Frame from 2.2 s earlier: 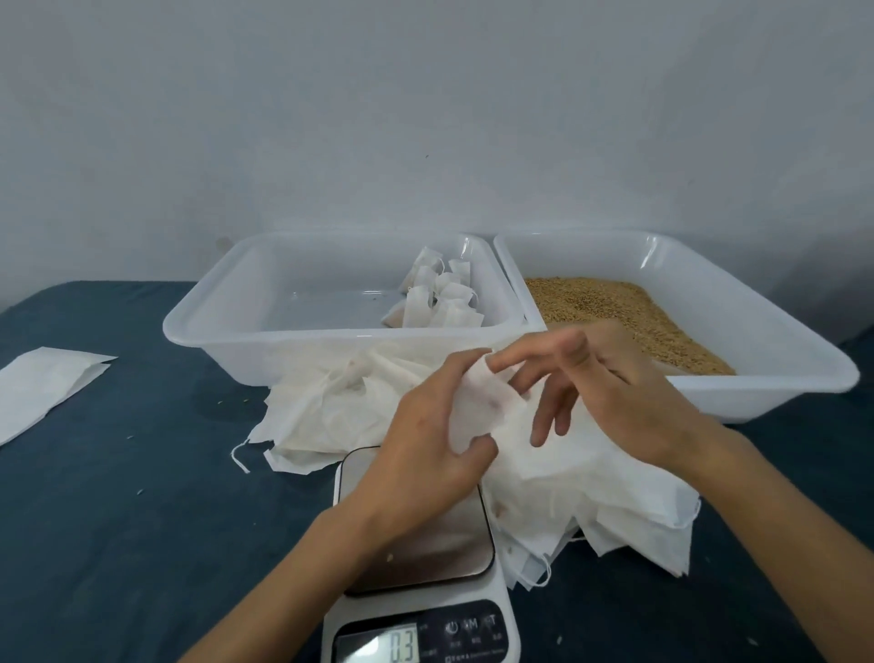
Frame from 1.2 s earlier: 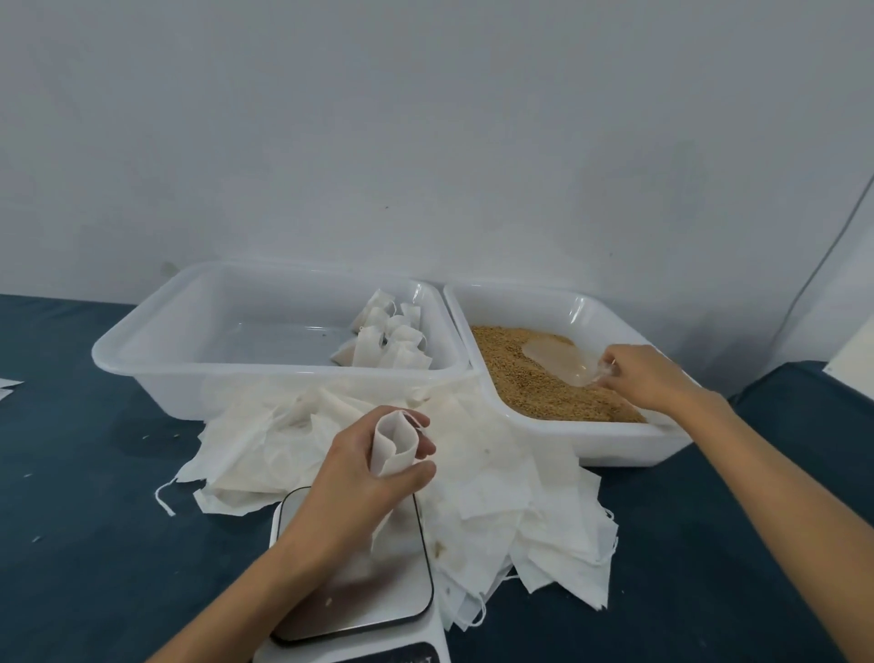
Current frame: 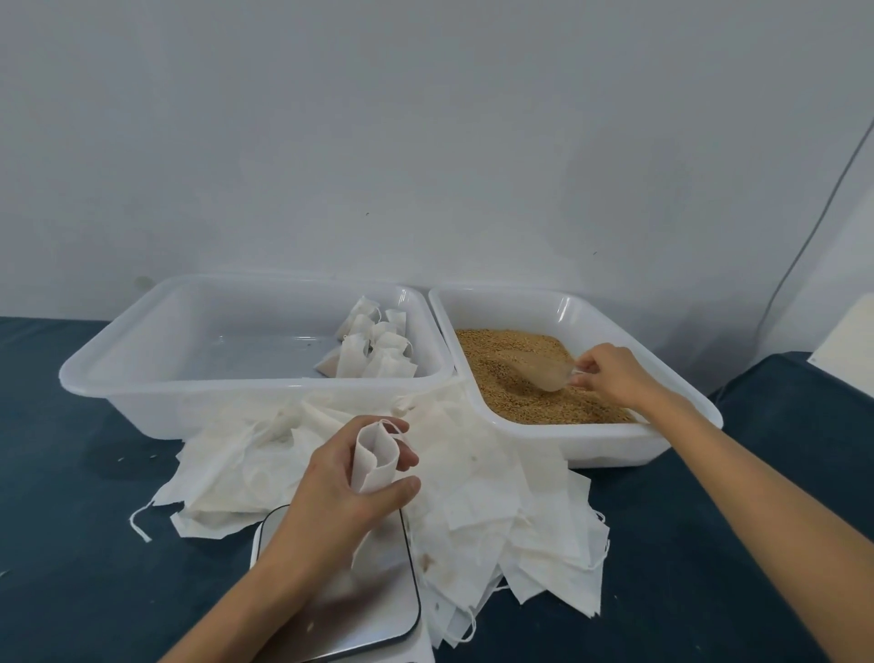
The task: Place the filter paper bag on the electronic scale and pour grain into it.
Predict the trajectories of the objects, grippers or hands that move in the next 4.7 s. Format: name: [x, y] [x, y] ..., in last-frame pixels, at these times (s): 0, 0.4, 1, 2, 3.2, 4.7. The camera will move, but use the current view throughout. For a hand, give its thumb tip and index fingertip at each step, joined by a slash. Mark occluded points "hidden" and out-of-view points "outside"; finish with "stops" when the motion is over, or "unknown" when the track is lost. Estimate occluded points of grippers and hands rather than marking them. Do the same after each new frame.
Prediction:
clear plastic scoop: [544, 370] [523, 355] [456, 412] [432, 417] [427, 421] [428, 426]
left hand: [416, 483]/[408, 440] [419, 485]/[411, 447] [420, 485]/[409, 449] [426, 480]/[403, 433] [425, 483]/[395, 417] [424, 478]/[399, 414]
right hand: [568, 382]/[575, 382] [551, 370]/[543, 363] [526, 384]/[487, 366] [512, 378]/[481, 355] stops

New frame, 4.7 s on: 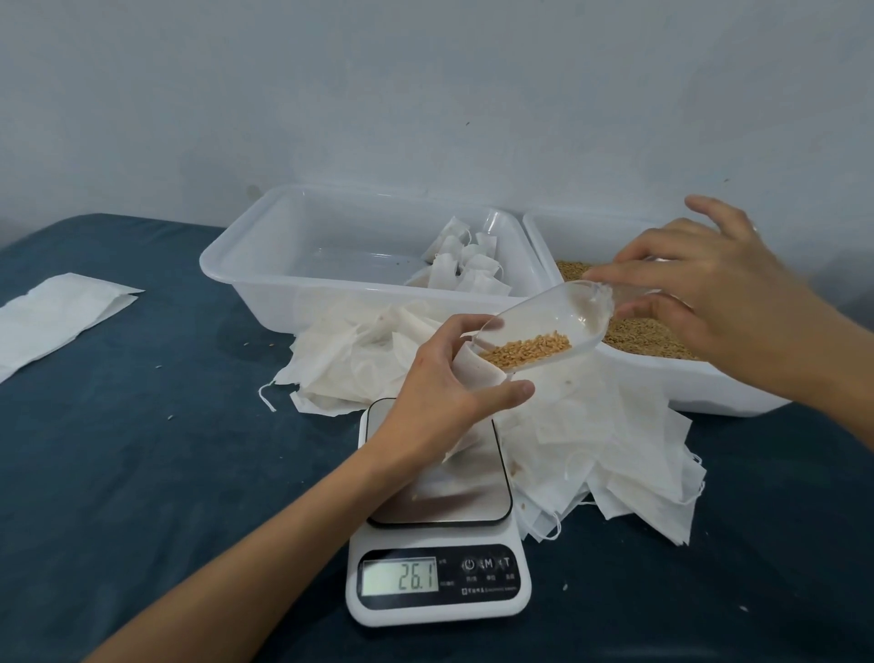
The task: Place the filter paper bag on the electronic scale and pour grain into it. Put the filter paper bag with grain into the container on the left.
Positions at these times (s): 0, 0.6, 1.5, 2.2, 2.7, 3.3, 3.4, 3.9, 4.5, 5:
white filter paper bag: [474, 380] [475, 379] [434, 258] [441, 273] stops
white filter paper bag: hidden hidden hidden hidden [533, 347] [536, 325] [538, 310] [488, 318] [503, 336] [498, 337]
clear plastic scoop: [552, 328] [624, 274] [645, 318] stops
left hand: [528, 387]/[505, 324] [516, 385]/[501, 327] [447, 220]/[454, 244] [476, 247]/[468, 252] [529, 363]/[538, 357] [511, 295]/[516, 302] [493, 292]/[493, 301] [452, 305]/[434, 284] [501, 330]/[504, 341] [489, 336]/[492, 328]
right hand: [631, 304]/[597, 275] [658, 295]/[657, 271] [601, 265]/[592, 273] [609, 265]/[598, 279] [609, 267]/[597, 280] [609, 258]/[600, 268] [578, 272]/[564, 269] [515, 317]/[539, 339] [504, 333]/[524, 331] [509, 338]/[526, 337]

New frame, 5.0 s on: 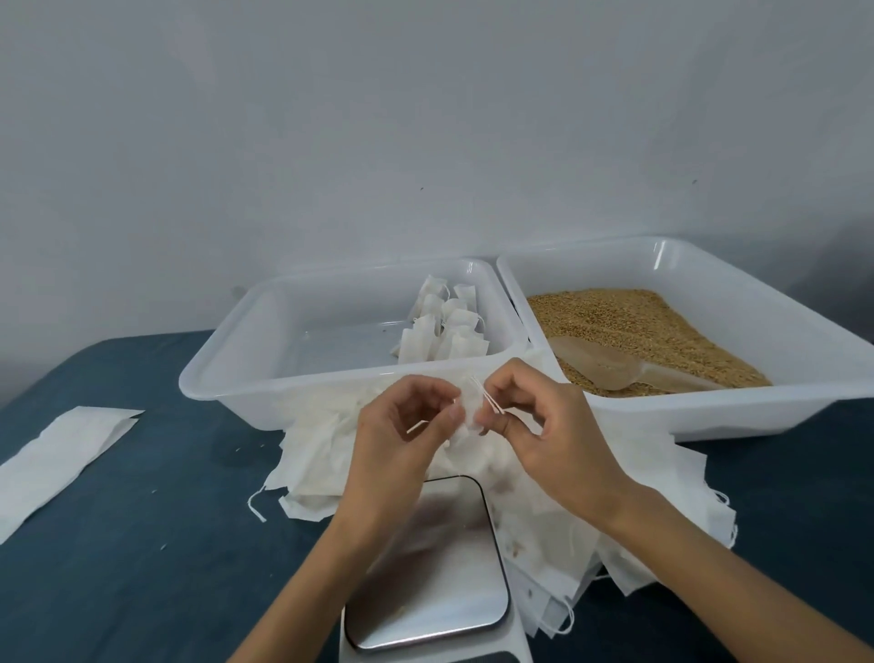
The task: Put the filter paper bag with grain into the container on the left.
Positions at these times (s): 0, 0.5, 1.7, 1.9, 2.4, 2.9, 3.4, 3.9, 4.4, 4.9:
white filter paper bag: [466, 410] [468, 388] [459, 387] [459, 390] [464, 398] [477, 418] [464, 433] [452, 425] [451, 427] [442, 442]
clear plastic scoop: [612, 366] [612, 366] [612, 366] [612, 366] [612, 366] [612, 366] [619, 362] [646, 338] [622, 340] [604, 329]
left hand: [458, 410]/[457, 403] [460, 399]/[447, 371] [416, 375]/[432, 393] [417, 375]/[438, 396] [418, 381]/[421, 363] [485, 447]/[478, 378] [510, 445]/[491, 414] [500, 438]/[474, 415] [500, 440]/[474, 417] [495, 461]/[475, 433]
right hand: [478, 409]/[491, 408] [464, 407]/[479, 402] [504, 363]/[508, 377] [485, 380]/[507, 421] [505, 375]/[534, 427] [531, 366]/[478, 390] [647, 383]/[649, 361] [708, 334]/[699, 320] [673, 359]/[666, 342] [652, 351]/[645, 339]

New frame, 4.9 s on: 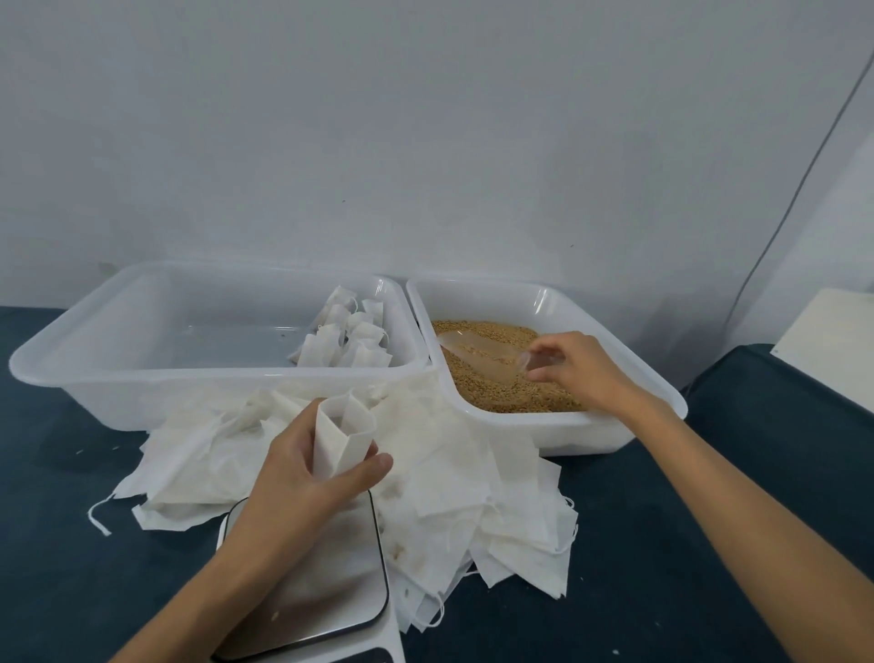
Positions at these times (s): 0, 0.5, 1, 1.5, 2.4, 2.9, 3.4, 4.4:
white filter paper bag: [340, 443] [332, 464] stops
clear plastic scoop: [493, 355] [420, 389] [421, 383] [418, 390] [412, 391] stops
left hand: [389, 462]/[373, 436] [381, 473]/[368, 436] [385, 475]/[373, 442] [384, 472]/[368, 440] [383, 472]/[358, 422] [382, 473]/[361, 426] stops
right hand: [529, 378]/[524, 366] [471, 376]/[448, 345] [484, 348]/[455, 326] [485, 355]/[456, 328] [478, 351]/[451, 324] [478, 352]/[449, 326] [478, 356]/[446, 329] [476, 346]/[447, 323]

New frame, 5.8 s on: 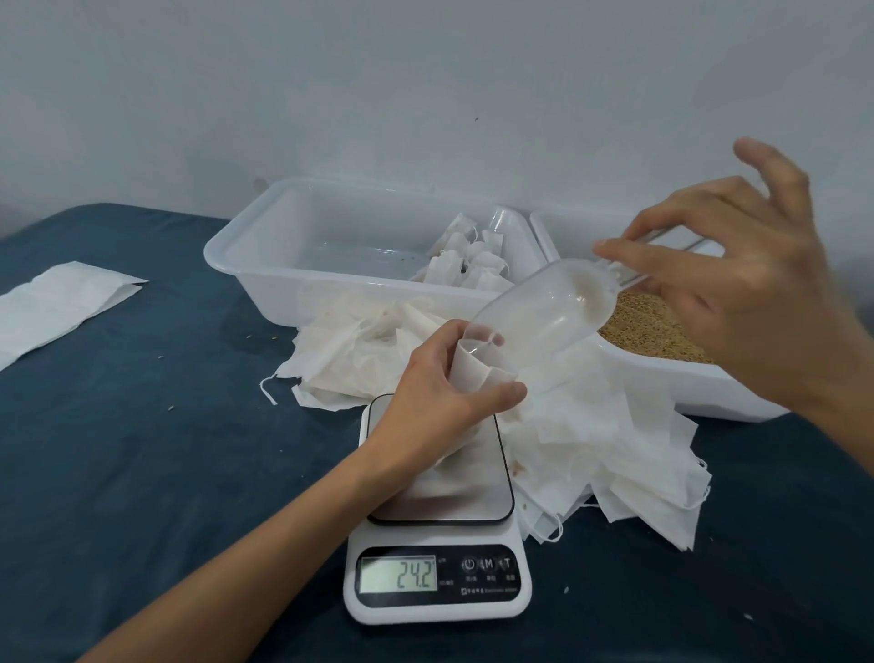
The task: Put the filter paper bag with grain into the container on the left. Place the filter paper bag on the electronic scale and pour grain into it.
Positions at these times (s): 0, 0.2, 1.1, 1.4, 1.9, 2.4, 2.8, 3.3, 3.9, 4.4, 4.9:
white filter paper bag: [477, 377] [477, 377] [466, 408] [447, 282] [449, 271] stops
white filter paper bag: hidden hidden hidden hidden hidden hidden [533, 345] [508, 313] [478, 329] [494, 350] [508, 350]
clear plastic scoop: [557, 310] [560, 314] [630, 325] [639, 334] stops
left hand: [523, 389]/[502, 346] [521, 390]/[501, 345] [506, 357]/[516, 359] [472, 224]/[491, 226] [449, 262]/[448, 271] [544, 319]/[536, 309] [561, 385]/[550, 359] [496, 311]/[519, 301] [488, 348]/[461, 268] [523, 342]/[515, 350] [517, 346]/[516, 354]
right hand: [651, 247]/[618, 235] [660, 250]/[621, 240] [657, 350]/[666, 329] [656, 298]/[663, 286] [665, 300]/[669, 288] [666, 299]/[664, 293] [672, 298]/[665, 294] [675, 267]/[662, 257] [519, 333]/[527, 310] [515, 343]/[530, 342] [528, 339]/[549, 333]

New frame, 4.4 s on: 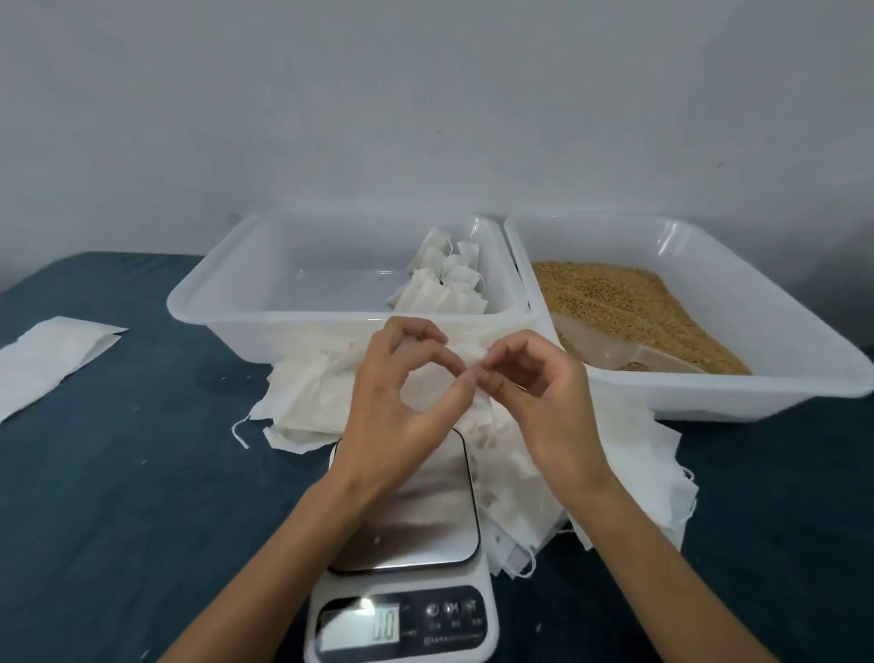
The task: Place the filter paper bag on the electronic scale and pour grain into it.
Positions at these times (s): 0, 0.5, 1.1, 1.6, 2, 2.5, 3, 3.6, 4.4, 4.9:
white filter paper bag: [448, 383] [463, 381] [465, 363] [467, 361] [458, 368] [459, 384] [481, 396] [426, 431] [416, 431] [410, 422]
clear plastic scoop: [608, 349] [608, 349] [608, 349] [608, 349] [608, 349] [608, 349] [608, 349] [608, 349] [600, 336] [634, 321]
left hand: [474, 374]/[469, 381] [474, 375]/[472, 384] [469, 362]/[450, 324] [463, 386]/[437, 321] [431, 351]/[417, 304] [421, 356]/[434, 340] [485, 435]/[506, 358] [472, 455]/[464, 398] [466, 436]/[468, 393] [465, 434]/[454, 397]
right hand: [471, 373]/[485, 370] [484, 367]/[503, 360] [484, 367]/[492, 358] [499, 358]/[512, 350] [494, 356]/[497, 363] [493, 356]/[504, 395] [515, 346]/[490, 387] [668, 284]/[645, 285] [632, 364]/[623, 360] [699, 326]/[688, 312]

